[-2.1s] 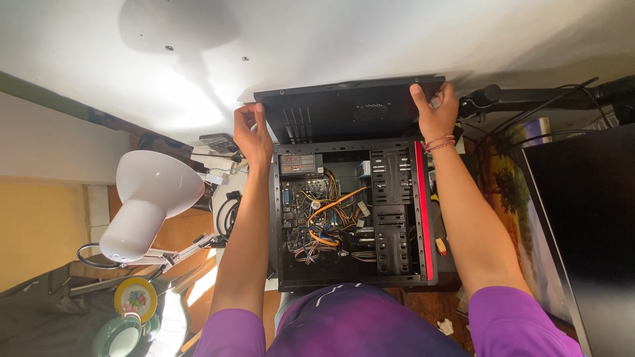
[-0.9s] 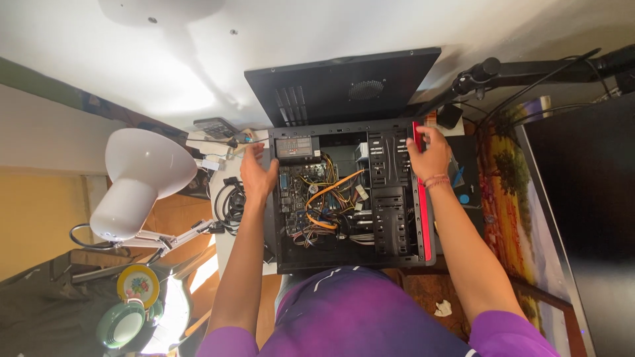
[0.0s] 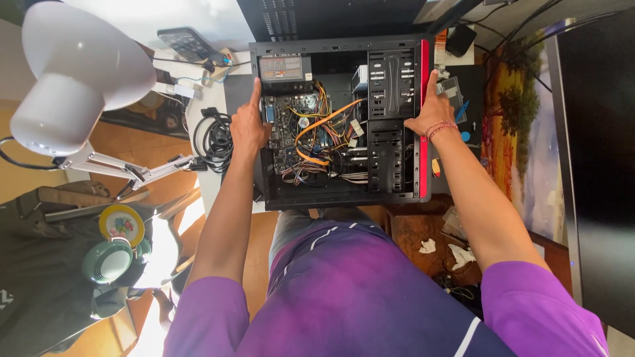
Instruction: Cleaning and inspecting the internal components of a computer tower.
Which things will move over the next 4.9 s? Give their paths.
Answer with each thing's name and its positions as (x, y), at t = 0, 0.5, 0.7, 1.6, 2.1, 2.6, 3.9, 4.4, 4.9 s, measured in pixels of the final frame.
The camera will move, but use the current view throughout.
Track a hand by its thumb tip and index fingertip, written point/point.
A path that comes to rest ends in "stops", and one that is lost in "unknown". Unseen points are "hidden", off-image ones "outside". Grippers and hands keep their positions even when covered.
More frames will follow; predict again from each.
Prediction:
black and red computer tower: (342, 123) (343, 123) (342, 125) (337, 122) (329, 115) stops
paintbrush with red-tipped handle: (435, 166) (435, 166) (435, 166) (435, 166) (435, 166) hidden (442, 139) (487, 133) (423, 62)
dark gray cloth: hidden hidden hidden hidden (431, 134) (431, 134) (426, 126) (440, 98) (440, 101)
left hand: (267, 127)/(255, 76) (265, 127)/(254, 78) (265, 127)/(254, 81) (262, 128)/(252, 84) (360, 152)/(365, 140) (405, 171)/(415, 158) (455, 123)/(445, 106) (462, 124)/(452, 89) (374, 132)/(375, 124)
right hand: (408, 125)/(440, 68) (407, 127)/(440, 70) (406, 127)/(438, 69) (412, 122)/(434, 71) (398, 146)/(398, 138) (439, 150)/(457, 144) (437, 158)/(449, 150) (489, 133)/(495, 136) (427, 83)/(426, 61)

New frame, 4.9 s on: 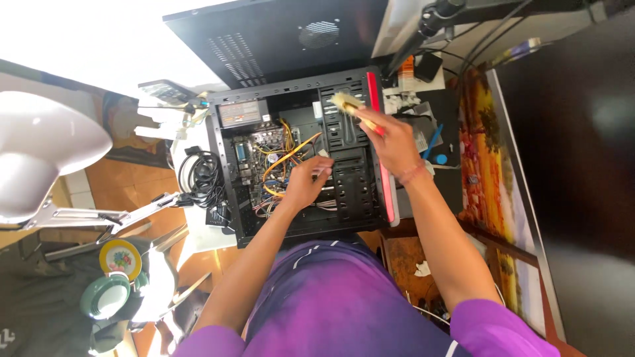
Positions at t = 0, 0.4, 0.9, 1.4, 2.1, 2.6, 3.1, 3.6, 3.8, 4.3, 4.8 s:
paintbrush with red-tipped handle: (356, 111) (325, 142) (320, 156) (311, 158) (311, 179) (314, 193) (325, 207) (335, 198) (311, 201) (281, 204) (255, 214)
left hand: (330, 172)/(331, 164) (282, 187)/(282, 176) (245, 187)/(246, 179) (242, 187)/(243, 184) (239, 187)/(239, 185) (242, 186)/(241, 186) (240, 188)/(239, 188) (240, 190)/(238, 190) (239, 191)/(237, 190) (239, 187)/(237, 186) (238, 184)/(237, 182)
right hand: (365, 128)/(359, 110) (336, 144)/(324, 135) (337, 163)/(327, 153) (328, 172)/(321, 161) (326, 196)/(319, 187) (329, 195)/(326, 185) (327, 201)/(335, 200) (333, 191)/(347, 195) (316, 185)/(327, 186) (279, 202)/(286, 193) (255, 210)/(263, 208)

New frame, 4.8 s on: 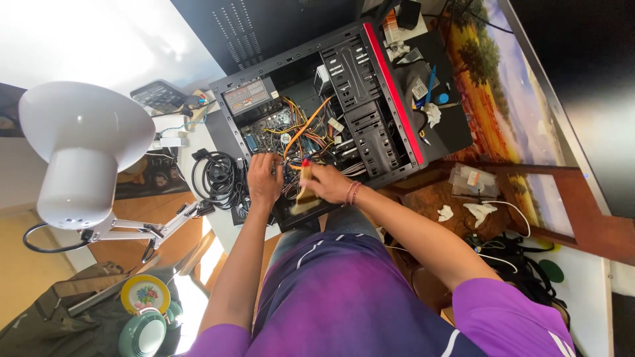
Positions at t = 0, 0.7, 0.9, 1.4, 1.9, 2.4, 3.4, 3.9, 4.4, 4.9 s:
paintbrush with red-tipped handle: (306, 188) (398, 68) (392, 80) (360, 72) (362, 72) (372, 55) (385, 95) (384, 131) (386, 139) (377, 159)
left hand: (279, 164)/(278, 162) (285, 163)/(286, 160) (305, 163)/(307, 160) (355, 150)/(353, 138) (354, 148)/(350, 136) (358, 121)/(337, 107) (319, 110)/(339, 105) (325, 115)/(337, 112) (342, 130)/(346, 128) (340, 146)/(342, 140)
right hand: (301, 187)/(306, 185) (398, 63)/(398, 62) (388, 67)/(390, 63) (370, 96)/(359, 88) (375, 90)/(364, 83) (380, 77)/(371, 68) (390, 118)/(382, 112) (393, 152)/(383, 145) (387, 159)/(382, 150) (378, 170)/(376, 165)

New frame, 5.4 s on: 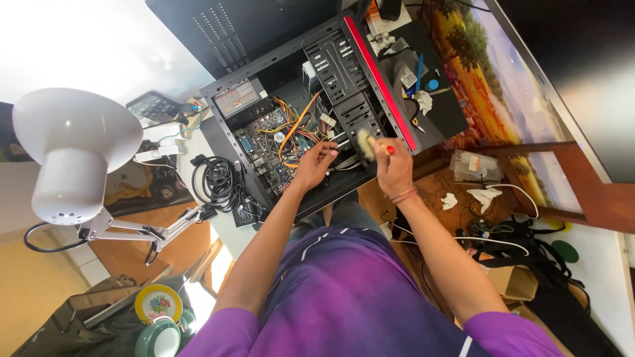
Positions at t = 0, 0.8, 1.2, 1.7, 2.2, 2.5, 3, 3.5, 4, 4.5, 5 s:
paintbrush with red-tipped handle: (373, 146) (368, 139) (352, 137) (340, 122) (300, 100) (254, 100) (249, 88) (242, 169) (265, 215) (239, 153) (303, 52)
left hand: (334, 154)/(335, 147) (331, 161)/(332, 154) (321, 151)/(325, 146) (316, 143)/(319, 138) (304, 141)/(304, 133) (289, 149)/(287, 142) (271, 158)/(270, 151) (231, 179)/(229, 172) (222, 186)/(223, 180) (220, 177)/(222, 170) (239, 150)/(237, 145)
right hand: (379, 146)/(378, 146) (354, 139)/(370, 140) (348, 141)/(353, 136) (345, 131)/(342, 126) (307, 97)/(304, 93) (262, 91)/(256, 90) (252, 86)/(248, 81) (255, 179)/(241, 174) (276, 224)/(265, 223) (249, 150)/(238, 144) (320, 43)/(316, 43)

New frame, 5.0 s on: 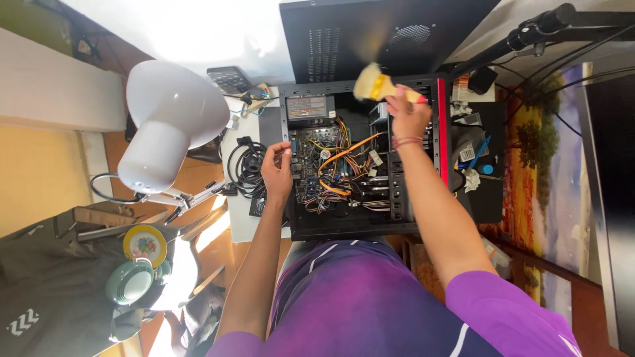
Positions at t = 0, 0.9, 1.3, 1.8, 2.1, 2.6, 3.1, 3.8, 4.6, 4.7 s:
paintbrush with red-tipped handle: (382, 87) (482, 92) (482, 147) (445, 162) (438, 159) (438, 156) (482, 139) (456, 127) stops
dark gray cloth: (463, 140) (463, 140) (463, 140) (463, 140) (463, 140) (461, 140) (494, 132) (467, 129) stops
left hand: (288, 150)/(288, 144) (361, 139)/(362, 137) (405, 151)/(405, 148) (430, 166)/(432, 162) (432, 170)/(434, 167) (428, 172)/(428, 169) (430, 171)/(431, 168) (425, 172)/(427, 169) (409, 177)/(410, 174) (402, 179)/(402, 175)
right hand: (403, 88)/(399, 85) (502, 103)/(502, 96) (510, 155)/(504, 150) (458, 174)/(457, 167) (444, 171)/(456, 164) (440, 170)/(450, 167) (495, 141)/(493, 144) (482, 146)/(478, 139) (454, 167)/(455, 161) (428, 176)/(427, 171)

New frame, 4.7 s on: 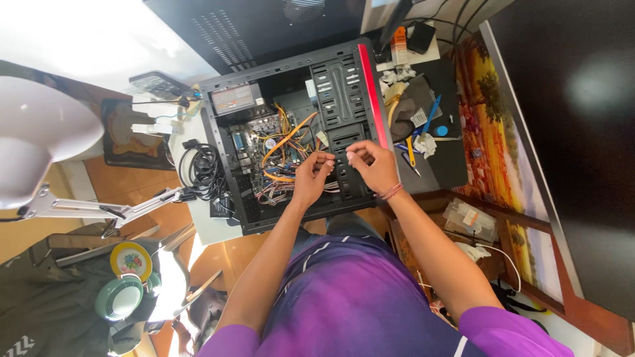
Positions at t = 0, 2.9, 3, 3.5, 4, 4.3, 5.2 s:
left hand: (330, 163)/(332, 159) (282, 205)/(288, 204) (283, 205)/(288, 205) unknown

